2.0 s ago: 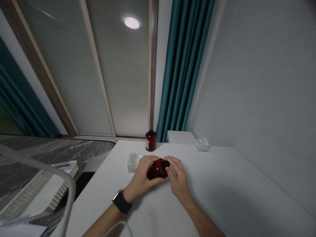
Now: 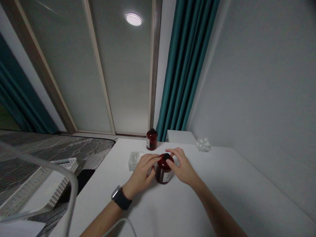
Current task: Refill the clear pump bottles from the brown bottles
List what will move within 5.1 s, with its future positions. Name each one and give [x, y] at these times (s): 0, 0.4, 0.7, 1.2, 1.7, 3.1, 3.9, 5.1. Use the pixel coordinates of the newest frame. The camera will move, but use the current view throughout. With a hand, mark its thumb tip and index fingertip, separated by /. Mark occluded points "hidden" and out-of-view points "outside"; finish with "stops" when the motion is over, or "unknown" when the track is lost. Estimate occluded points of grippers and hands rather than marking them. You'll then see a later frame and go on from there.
brown bottle with black cap and white label: [164, 169] [166, 158] [166, 148] [163, 142] stops
clear square bottle: [135, 161] [135, 161] [135, 161] [135, 161] [135, 161] [137, 160] [139, 160] [159, 174]
left hand: [153, 167]/[163, 159] [152, 164]/[160, 162] [151, 163]/[159, 162] [134, 158]/[139, 153] [134, 159]/[138, 153] [133, 166]/[134, 152] [134, 167]/[137, 153] [155, 183]/[156, 165]
right hand: [168, 159]/[165, 152] [164, 148]/[166, 147] [165, 138]/[164, 138] [163, 132]/[162, 132] [162, 132]/[161, 132] [143, 163]/[140, 152] [143, 168]/[142, 151] [165, 184]/[164, 163]

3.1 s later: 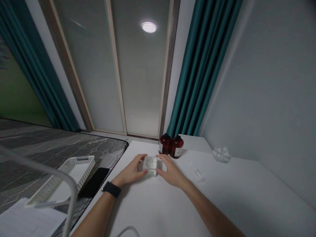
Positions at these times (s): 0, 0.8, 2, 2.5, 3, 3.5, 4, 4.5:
clear square bottle: [152, 165] [154, 166] [175, 184] [174, 184] [175, 185] stops
left hand: [147, 170]/[148, 156] [148, 172]/[151, 158] [170, 192]/[171, 173] [168, 194]/[173, 175] [170, 195]/[172, 175] [168, 191]/[171, 174] stops
right hand: [157, 169]/[155, 157] [157, 174]/[156, 156] [180, 195]/[179, 172] [180, 194]/[179, 172] [180, 194]/[179, 173] [193, 177]/[189, 169] [198, 176]/[196, 169] [199, 177]/[198, 175]

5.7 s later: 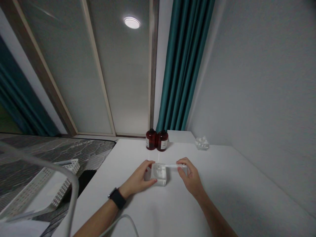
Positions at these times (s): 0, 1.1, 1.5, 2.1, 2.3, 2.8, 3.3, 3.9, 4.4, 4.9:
clear pump head with tube: [180, 166] [164, 158] [161, 160] [160, 163] stops
right hand: [179, 167]/[177, 165] [164, 163]/[164, 150] [162, 166]/[161, 153] [161, 169]/[158, 157] [162, 169]/[158, 157] [160, 168]/[158, 156] [161, 169]/[157, 156] [160, 168]/[160, 154] [161, 171]/[163, 153] [160, 171]/[164, 150]

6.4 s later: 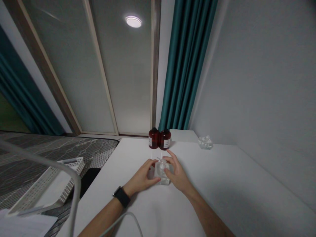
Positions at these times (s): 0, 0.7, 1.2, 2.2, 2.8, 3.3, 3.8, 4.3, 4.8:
left hand: [159, 178]/[160, 162] [160, 178]/[160, 162] [160, 178]/[160, 162] [159, 176]/[160, 161] [158, 176]/[160, 161] [159, 176]/[159, 162] [156, 170]/[157, 169] [157, 174]/[157, 159] [159, 180]/[160, 163]
right hand: [163, 168]/[167, 151] [161, 169]/[164, 153] [162, 168]/[166, 152] [163, 166]/[166, 153] [162, 167]/[168, 151] [164, 167]/[169, 150] [168, 165]/[171, 150] [166, 177]/[169, 150] [164, 170]/[164, 158]

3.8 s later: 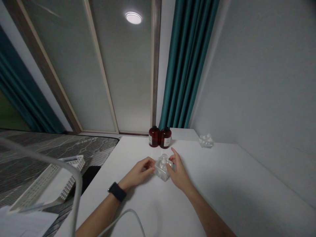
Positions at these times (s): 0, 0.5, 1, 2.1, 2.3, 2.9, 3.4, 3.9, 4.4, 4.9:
clear square bottle: [163, 169] [163, 169] [163, 171] [163, 171] [163, 171] [164, 170] [164, 169] [172, 169] [189, 165] [203, 160]
clear pump head with tube: [164, 160] [164, 161] [165, 162] [165, 162] [164, 161] [164, 163] [164, 162] [172, 163] [190, 160] [204, 156]
left hand: [156, 168]/[156, 167] [157, 172]/[157, 157] [159, 178]/[160, 161] [157, 177]/[160, 160] [157, 177]/[160, 159] [159, 177]/[160, 161] [159, 178]/[161, 160] [169, 178]/[169, 163] [187, 174]/[187, 161] [202, 168]/[201, 156]
right hand: [168, 164]/[171, 148] [166, 174]/[169, 149] [164, 168]/[164, 156] [164, 168]/[162, 155] [165, 167]/[164, 154] [166, 179]/[164, 162] [166, 180]/[164, 162] [174, 179]/[172, 162] [192, 175]/[190, 159] [207, 169]/[203, 154]

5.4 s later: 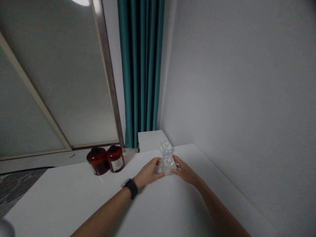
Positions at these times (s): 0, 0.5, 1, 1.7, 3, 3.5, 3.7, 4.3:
clear square bottle: [168, 165] [170, 159] stops
clear pump head with tube: [169, 160] [171, 155] stops
left hand: [163, 175]/[162, 161] [166, 167]/[166, 156] [166, 167]/[165, 154] [165, 166]/[165, 155] [166, 166]/[166, 155] [165, 164]/[165, 155] [163, 162]/[165, 156] [144, 170]/[148, 167]
right hand: [172, 171]/[169, 156] [173, 164]/[173, 151] [174, 164]/[171, 149] [172, 164]/[170, 150] unknown

